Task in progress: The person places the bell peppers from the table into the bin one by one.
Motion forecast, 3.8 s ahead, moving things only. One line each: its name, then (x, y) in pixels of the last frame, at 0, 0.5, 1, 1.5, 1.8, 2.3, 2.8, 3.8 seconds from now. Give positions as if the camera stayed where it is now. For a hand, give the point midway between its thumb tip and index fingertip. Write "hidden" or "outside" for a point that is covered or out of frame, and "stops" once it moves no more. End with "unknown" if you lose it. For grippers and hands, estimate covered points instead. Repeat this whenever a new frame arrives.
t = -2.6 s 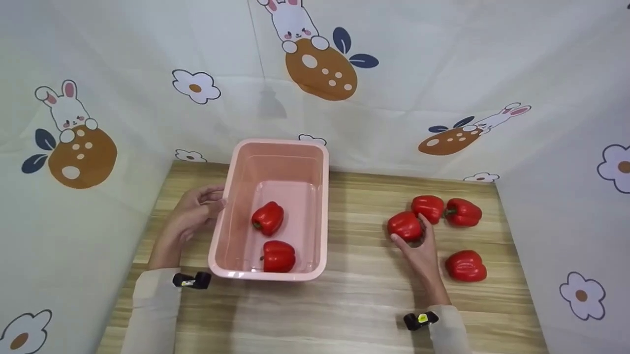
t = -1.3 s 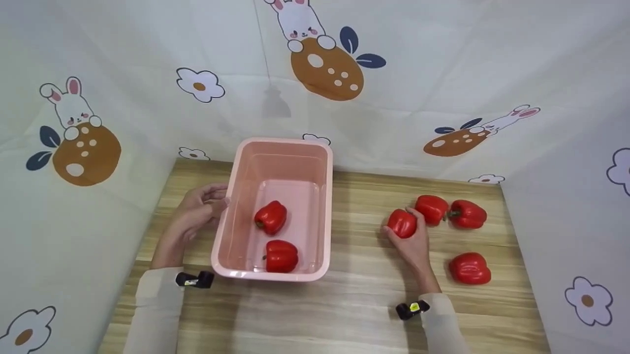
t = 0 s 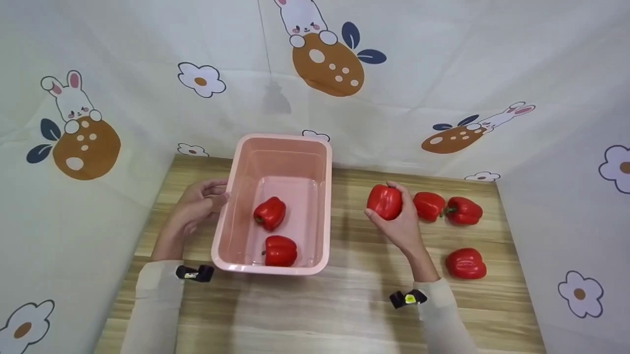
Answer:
red bell pepper: (385, 202) (369, 196) (351, 192) (338, 186) (328, 184) (315, 176) (304, 181) (289, 194)
right hand: (373, 200) (356, 193) (337, 190) (323, 185) (314, 182) (300, 177) (290, 183) (282, 180)

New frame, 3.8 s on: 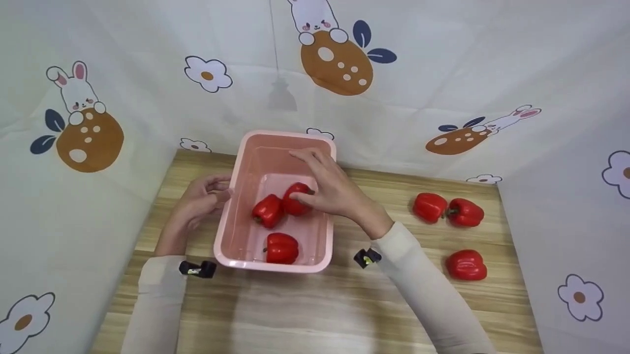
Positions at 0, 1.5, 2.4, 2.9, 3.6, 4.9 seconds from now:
right hand: (286, 177) (352, 185) (391, 212) (403, 226) (425, 254) (470, 290)

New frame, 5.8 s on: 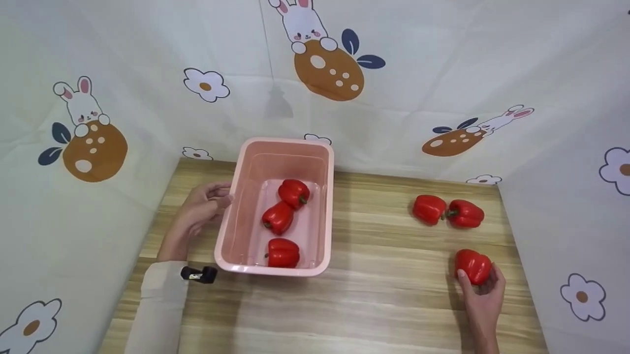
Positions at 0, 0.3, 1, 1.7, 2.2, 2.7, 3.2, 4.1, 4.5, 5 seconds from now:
red bell pepper: (474, 266) (474, 265) (472, 261) (471, 256) (466, 250) (454, 239) (419, 227) (385, 208) (366, 197) (354, 191)
right hand: (475, 269) (474, 261) (469, 254) (465, 249) (459, 243) (445, 231) (410, 221) (375, 203) (355, 194) (342, 187)

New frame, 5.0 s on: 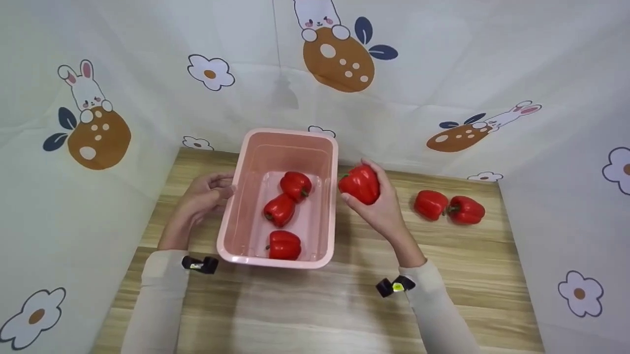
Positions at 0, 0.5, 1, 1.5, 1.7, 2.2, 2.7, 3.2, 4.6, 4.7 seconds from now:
red bell pepper: (359, 184) (343, 175) (321, 172) (299, 181) (297, 181) (305, 226) stops
right hand: (347, 180) (331, 171) (306, 169) (286, 179) (283, 179) (285, 177) (322, 168) (377, 178) (445, 217) (449, 220)

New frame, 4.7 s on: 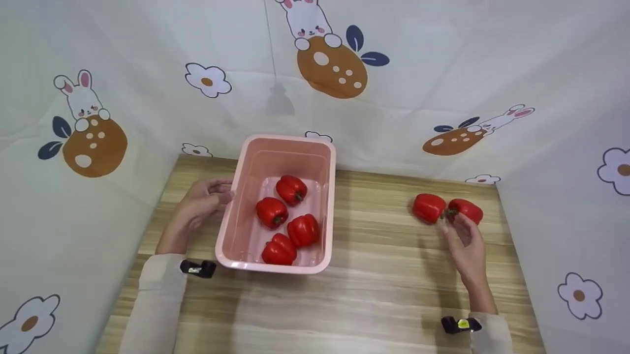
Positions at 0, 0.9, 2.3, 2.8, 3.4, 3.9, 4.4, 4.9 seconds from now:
red bell pepper: (429, 207) (429, 207) (427, 202) (426, 196) (418, 187) (402, 182) (382, 182) (367, 178)
right hand: (446, 223) (435, 217) (420, 201) (419, 197) (410, 186) (391, 182) (372, 181) (357, 178)

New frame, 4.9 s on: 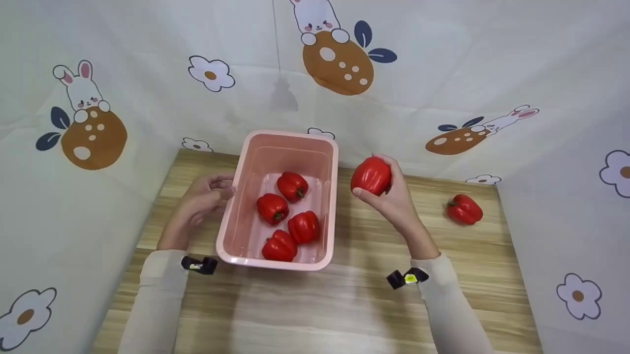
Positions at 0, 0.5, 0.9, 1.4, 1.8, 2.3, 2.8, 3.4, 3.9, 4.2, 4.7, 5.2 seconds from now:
red bell pepper: (371, 176) (354, 172) (337, 175) (315, 174) (305, 175) (297, 179) (305, 202) stops
right hand: (360, 176) (340, 172) (323, 174) (298, 176) (290, 180) (285, 182) (287, 178) (314, 179) (343, 180) (358, 185) (394, 189) (420, 203)

